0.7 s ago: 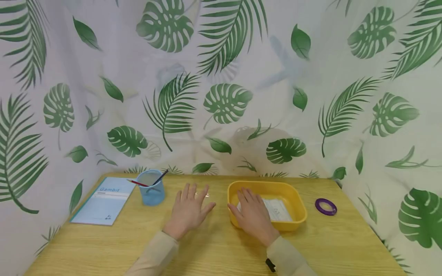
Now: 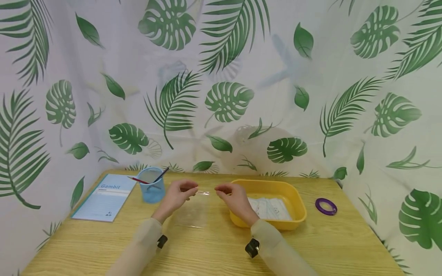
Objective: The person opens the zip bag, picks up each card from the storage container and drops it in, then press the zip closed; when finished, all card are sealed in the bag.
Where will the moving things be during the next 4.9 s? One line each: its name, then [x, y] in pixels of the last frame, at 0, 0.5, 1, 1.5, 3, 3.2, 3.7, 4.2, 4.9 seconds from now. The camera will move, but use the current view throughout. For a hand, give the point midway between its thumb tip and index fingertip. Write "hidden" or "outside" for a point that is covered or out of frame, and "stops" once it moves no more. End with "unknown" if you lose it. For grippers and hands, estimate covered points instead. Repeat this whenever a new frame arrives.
clear plastic zip bag: [194, 209] [195, 209] [195, 209] [192, 215] [195, 211] [194, 213] [198, 217] [200, 214] [209, 209]
left hand: [207, 183] [201, 185] [197, 186] [196, 195] [202, 183] [203, 181] [212, 183] [216, 182] [222, 183]
right hand: [223, 186] [209, 186] [212, 190] [212, 195] [213, 182] [214, 184] [217, 191] [223, 193] [221, 193]

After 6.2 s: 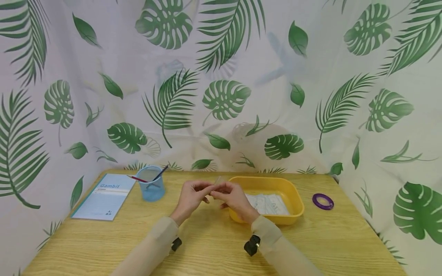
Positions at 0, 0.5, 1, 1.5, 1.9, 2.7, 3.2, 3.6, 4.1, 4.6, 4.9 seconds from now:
clear plastic zip bag: [215, 190] [214, 190] [217, 189] [215, 188] [215, 191] [206, 205] [211, 203] [212, 199] [213, 194] stops
left hand: [222, 182] [224, 182] [223, 182] [219, 181] [218, 182] [214, 176] [213, 180] stops
right hand: [220, 186] [221, 184] [221, 185] [229, 180] [229, 181] [224, 188] [225, 185] [226, 185] [227, 183] [233, 179] [242, 180]

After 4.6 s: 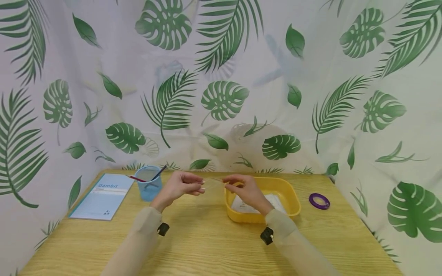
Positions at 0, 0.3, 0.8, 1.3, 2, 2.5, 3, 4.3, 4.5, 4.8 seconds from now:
white card with handwriting: [241, 204] [241, 204] [241, 204] [243, 204] [244, 202] [243, 194] [243, 188] [221, 165] [220, 167] [216, 172]
right hand: [231, 179] [240, 180] [251, 190] [252, 196] [252, 194] [252, 182] [254, 175] [238, 159] [235, 160] [230, 163]

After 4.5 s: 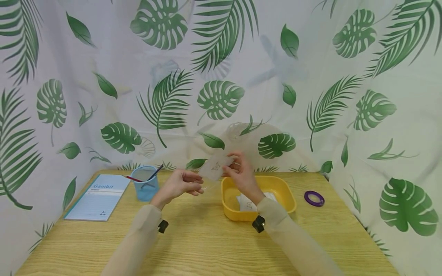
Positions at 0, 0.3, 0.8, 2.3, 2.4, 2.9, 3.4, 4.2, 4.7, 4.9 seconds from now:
white card with handwriting: [216, 166] [212, 171] [210, 179] [210, 194] [209, 194] [210, 193] [209, 192] [209, 194] stops
white card with handwriting: hidden hidden hidden [252, 204] [252, 204] [252, 204] [252, 203] [252, 201] [249, 196] [246, 190]
right hand: [231, 159] [226, 162] [222, 168] [243, 179] [245, 181] [255, 189] [257, 194] [257, 193] [257, 183] [255, 177]

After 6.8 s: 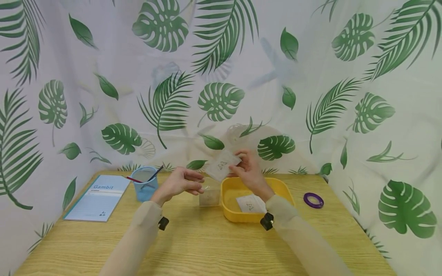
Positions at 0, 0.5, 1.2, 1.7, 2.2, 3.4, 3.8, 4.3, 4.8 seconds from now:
white card with handwriting: [222, 165] [216, 167] [211, 179] [210, 185] [209, 189] [210, 196] stops
right hand: [238, 158] [230, 161] [225, 171] [223, 174] [223, 176] [239, 178] [249, 183] [256, 191] [256, 195]

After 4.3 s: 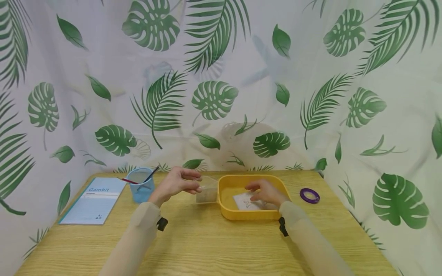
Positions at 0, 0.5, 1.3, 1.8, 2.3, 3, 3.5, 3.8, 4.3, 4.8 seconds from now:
white card with handwriting: [245, 202] [246, 202] [246, 198] [241, 185] [234, 178] [228, 168] [220, 164] [215, 164] [209, 169] [207, 178]
right hand: [252, 188] [252, 192] [252, 185] [250, 173] [246, 167] [244, 159] [238, 157] [233, 157] [227, 160] [222, 167]

